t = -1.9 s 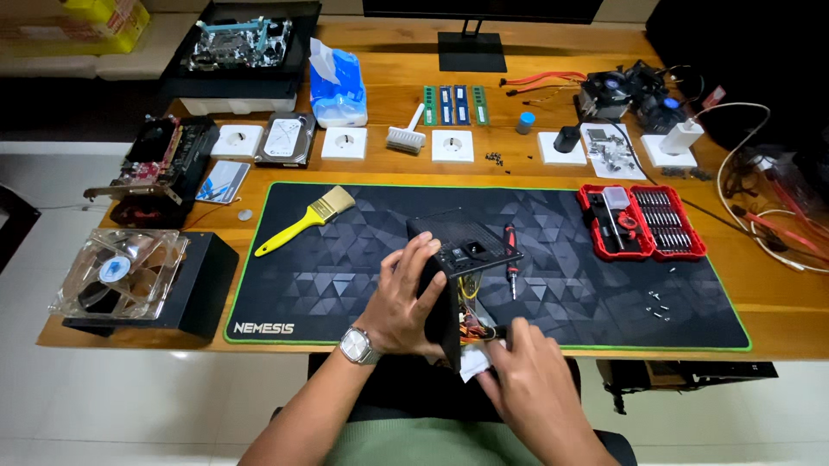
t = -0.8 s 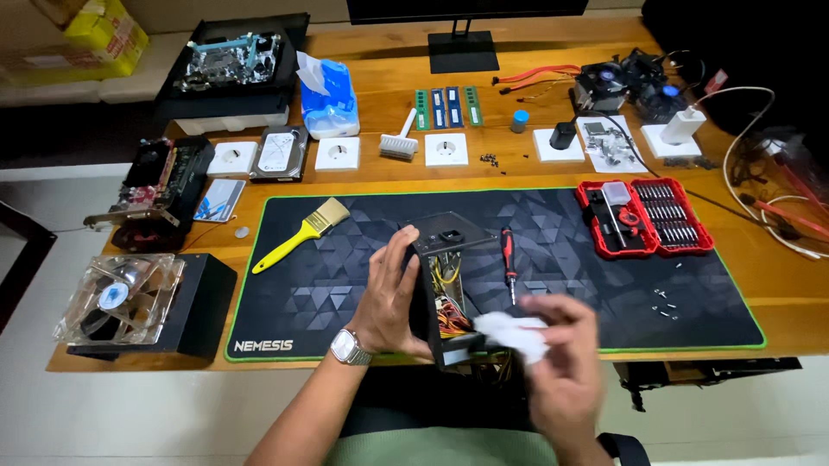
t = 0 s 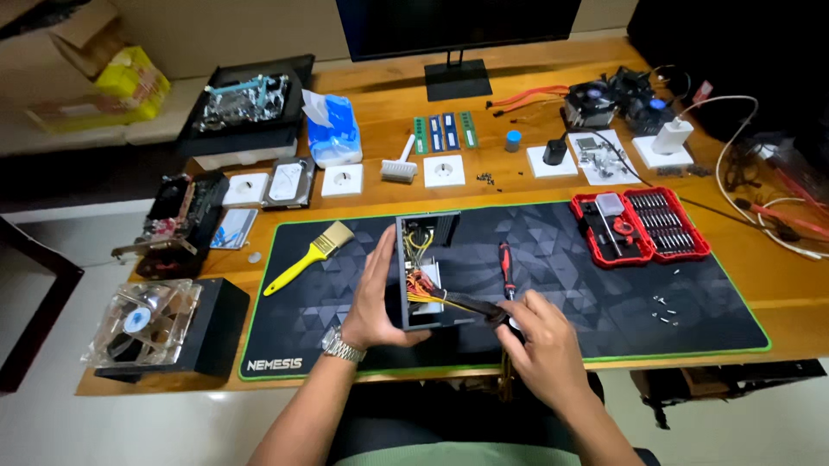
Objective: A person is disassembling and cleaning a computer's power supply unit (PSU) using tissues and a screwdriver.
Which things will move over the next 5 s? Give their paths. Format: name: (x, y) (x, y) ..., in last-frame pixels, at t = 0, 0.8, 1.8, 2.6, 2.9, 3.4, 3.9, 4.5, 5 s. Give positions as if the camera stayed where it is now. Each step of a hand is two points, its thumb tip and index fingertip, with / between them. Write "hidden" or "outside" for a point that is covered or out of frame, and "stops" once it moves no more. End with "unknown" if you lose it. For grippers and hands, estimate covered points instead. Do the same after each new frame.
open power supply unit with cables: (427, 274) (391, 300) (366, 319) (390, 305) (405, 303) (432, 296) (446, 287) stops
crumpled white tissue: (516, 325) hidden hidden (484, 356) (477, 357) (526, 341) (593, 318) (602, 317) (554, 322)
left hand: (429, 334)/(392, 231) (367, 310)/(369, 268) (356, 358)/(329, 272) (359, 357)/(343, 291) (380, 355)/(355, 301) (419, 354)/(397, 305) (357, 341)/(349, 306) (375, 321)/(367, 311) (412, 330)/(381, 291)
right hand: (502, 323)/(500, 306) (443, 300)/(459, 299) (393, 324)/(422, 322) (446, 388)/(458, 335) (446, 367)/(453, 334) (497, 351)/(502, 331) (566, 314)/(565, 306) (585, 304)/(581, 301) (526, 322)/(539, 295)

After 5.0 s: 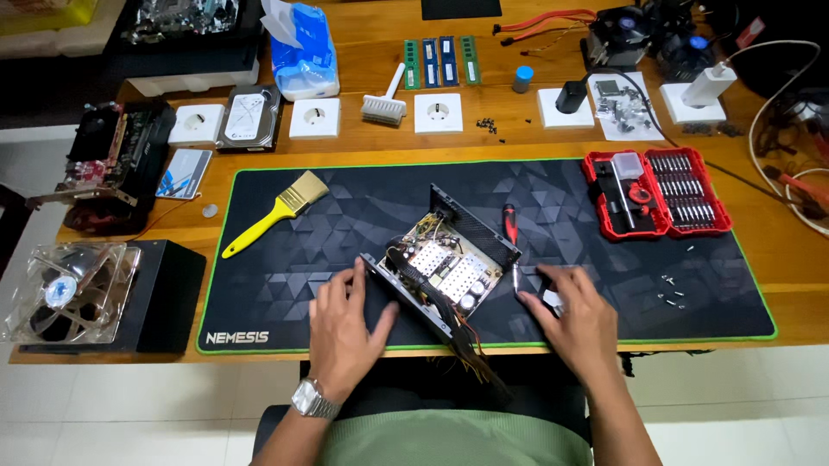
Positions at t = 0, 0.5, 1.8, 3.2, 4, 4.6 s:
crumpled white tissue: (553, 300) (532, 306) (539, 309) (541, 306) (531, 308) (530, 307)
left hand: (395, 305)/(361, 259) (390, 305)/(362, 260) (413, 318)/(414, 288) (395, 306)/(359, 250) stops
right hand: (522, 298)/(539, 269) (511, 302)/(516, 270) (520, 297)/(523, 302) (520, 295)/(522, 278) (515, 298)/(518, 294) (515, 299)/(519, 296)

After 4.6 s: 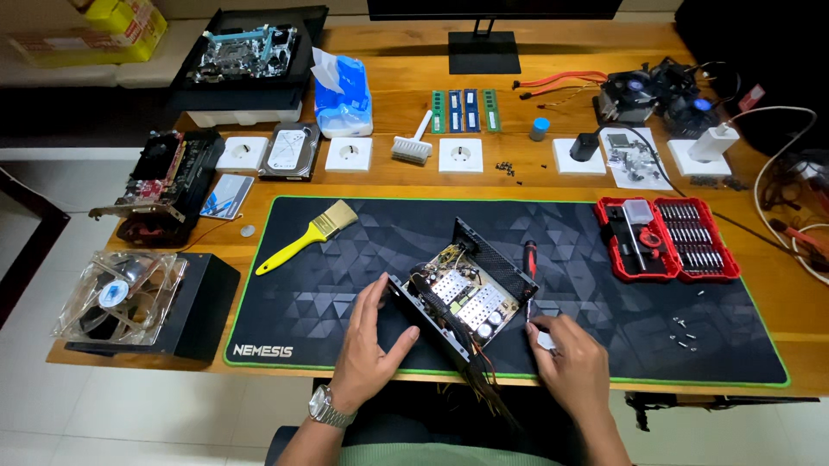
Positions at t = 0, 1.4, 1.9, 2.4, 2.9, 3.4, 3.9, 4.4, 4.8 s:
crumpled white tissue: (545, 340) (545, 340) (545, 340) (544, 341) (543, 340) (543, 339) (545, 339) (548, 337) (563, 353)
left hand: (413, 328)/(386, 274) (408, 325)/(372, 274) (405, 322)/(375, 273) (406, 323)/(386, 275) (414, 326)/(387, 271) (399, 322)/(384, 286) (397, 322)/(379, 297) (414, 332)/(380, 278) (411, 333)/(395, 280)
right hand: (531, 331)/(535, 329) (530, 331)/(535, 330) (531, 331)/(536, 330) (531, 330)/(536, 331) (530, 329)/(534, 329) (529, 332)/(534, 328) (530, 331)/(533, 323) (532, 329)/(534, 287) (535, 347)/(523, 314)

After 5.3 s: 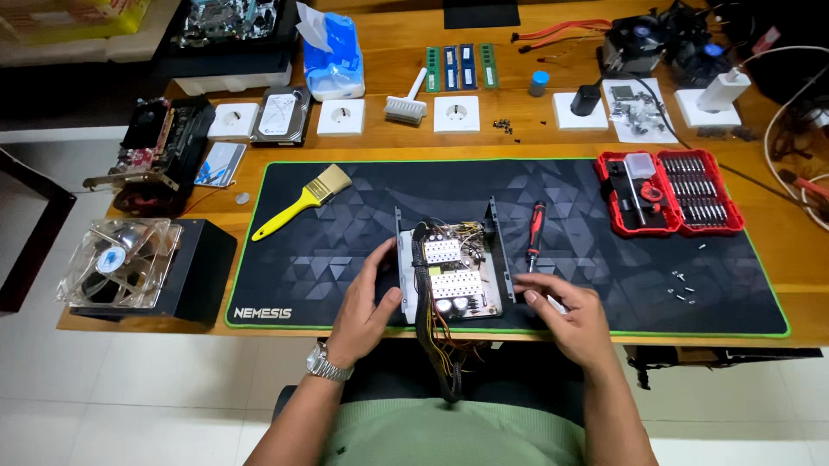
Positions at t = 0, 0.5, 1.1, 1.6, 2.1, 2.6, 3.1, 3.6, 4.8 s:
crumpled white tissue: (556, 304) (550, 306) (552, 305) (529, 343) (520, 340) (527, 343) (519, 348) (445, 371) (583, 288)
left hand: (399, 288)/(391, 241) (417, 319)/(393, 245) (411, 311)/(392, 245) (411, 313)/(394, 244) (413, 312)/(396, 244) (414, 312)/(396, 246) (412, 320)/(398, 248) (428, 321)/(400, 244) (379, 290)/(378, 263)
right hand: (527, 296)/(515, 279) (525, 299)/(514, 288) (529, 300)/(523, 293) (504, 338)/(494, 319) (493, 326)/(491, 311) (499, 328)/(499, 325) (491, 333)/(503, 350) (427, 364)/(443, 359) (574, 291)/(575, 272)

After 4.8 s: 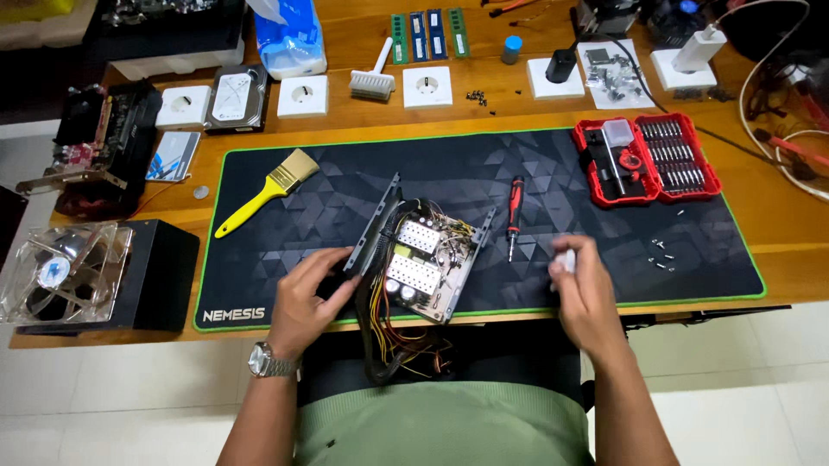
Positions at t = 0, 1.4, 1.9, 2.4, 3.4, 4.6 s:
open power supply unit with cables: (421, 259) (420, 245) stops
crumpled white tissue: (565, 263) (544, 220) stops
red and black screwdriver: (514, 214) (486, 117) (467, 140) (454, 148) (449, 152) (440, 151)
left hand: (355, 280)/(351, 252) (340, 267)/(388, 170) (367, 252)/(392, 190) (371, 250)/(378, 196) (374, 212)/(379, 170) (447, 174)/(450, 155)
right hand: (556, 266)/(556, 246) (493, 114)/(495, 92) (473, 151)/(478, 134) (456, 162)/(459, 145) (447, 171)/(462, 146) (444, 165)/(440, 146)

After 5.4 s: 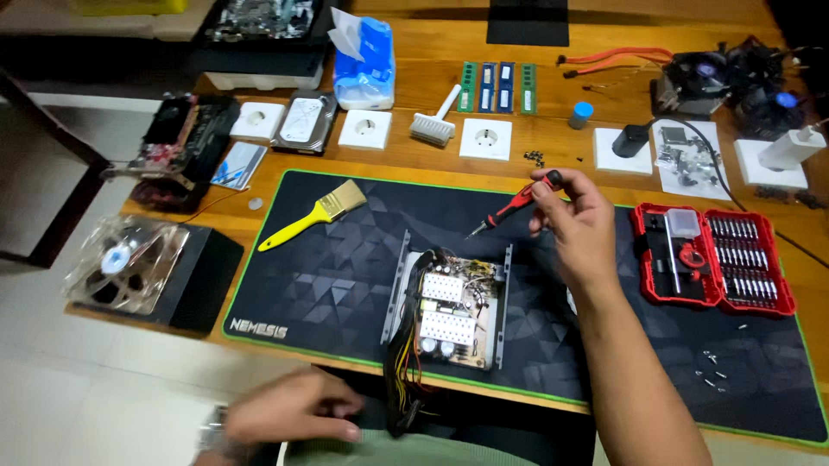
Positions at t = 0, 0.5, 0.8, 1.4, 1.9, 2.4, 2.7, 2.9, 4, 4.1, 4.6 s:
open power supply unit with cables: (449, 308) (449, 308) (455, 308) (451, 297) (454, 280) (457, 287) stops
red and black screwdriver: (514, 205) (499, 220) (509, 223) (549, 216) (551, 231) (536, 229) (538, 228) (535, 228) (530, 223) (526, 223) hidden
left hand: (358, 436)/(340, 424) (383, 358)/(371, 347) (394, 321)/(386, 309) (400, 245)/(407, 236) (428, 221)/(436, 211) (515, 235)/(515, 219) (529, 232)/(536, 216) (536, 231)/(536, 220) (534, 227)/(525, 219) (534, 225)/(525, 214) (550, 223)/(544, 232)
right hand: (536, 185)/(536, 177) (518, 199)/(508, 187) (525, 196)/(513, 185) (566, 203)/(566, 173) (541, 241)/(545, 213) (531, 240)/(537, 222) (531, 238)/(540, 220) (526, 241)/(533, 223) (526, 233)/(535, 223) (522, 238)/(534, 226) (522, 243)/(543, 228)

